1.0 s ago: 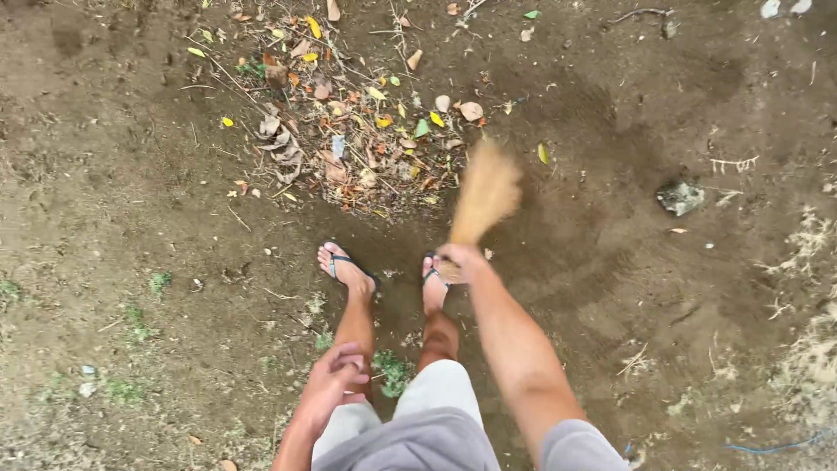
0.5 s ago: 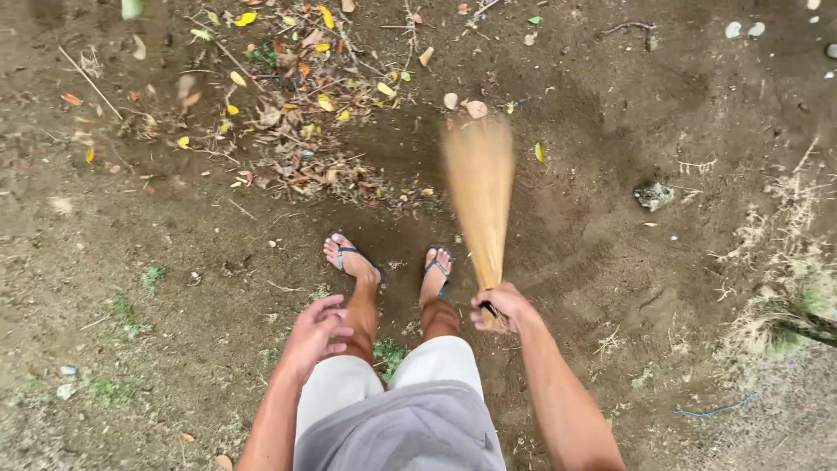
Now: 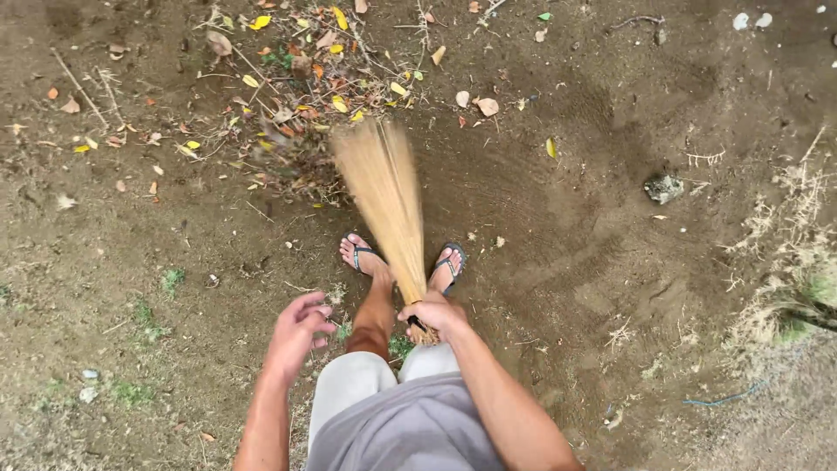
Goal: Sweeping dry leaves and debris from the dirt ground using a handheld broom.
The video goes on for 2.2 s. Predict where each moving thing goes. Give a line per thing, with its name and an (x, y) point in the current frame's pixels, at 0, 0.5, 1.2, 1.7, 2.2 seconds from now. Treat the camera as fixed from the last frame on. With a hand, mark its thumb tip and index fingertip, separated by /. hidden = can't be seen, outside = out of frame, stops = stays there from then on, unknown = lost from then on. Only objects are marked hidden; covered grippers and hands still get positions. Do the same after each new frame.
straw hand broom: (394, 225) (306, 218) (573, 161) (624, 127) (534, 101)
pile of dry leaves and twigs: (298, 105) (246, 105) (267, 85) (267, 85) (371, 5)
left hand: (320, 312)/(322, 294) (310, 324)/(310, 307) (394, 235)/(396, 224) (500, 179)/(498, 176) (469, 179)/(467, 176)
right hand: (400, 315)/(403, 299) (350, 323)/(358, 294) (560, 262)/(565, 251) (636, 211)/(635, 200) (571, 202)/(565, 179)

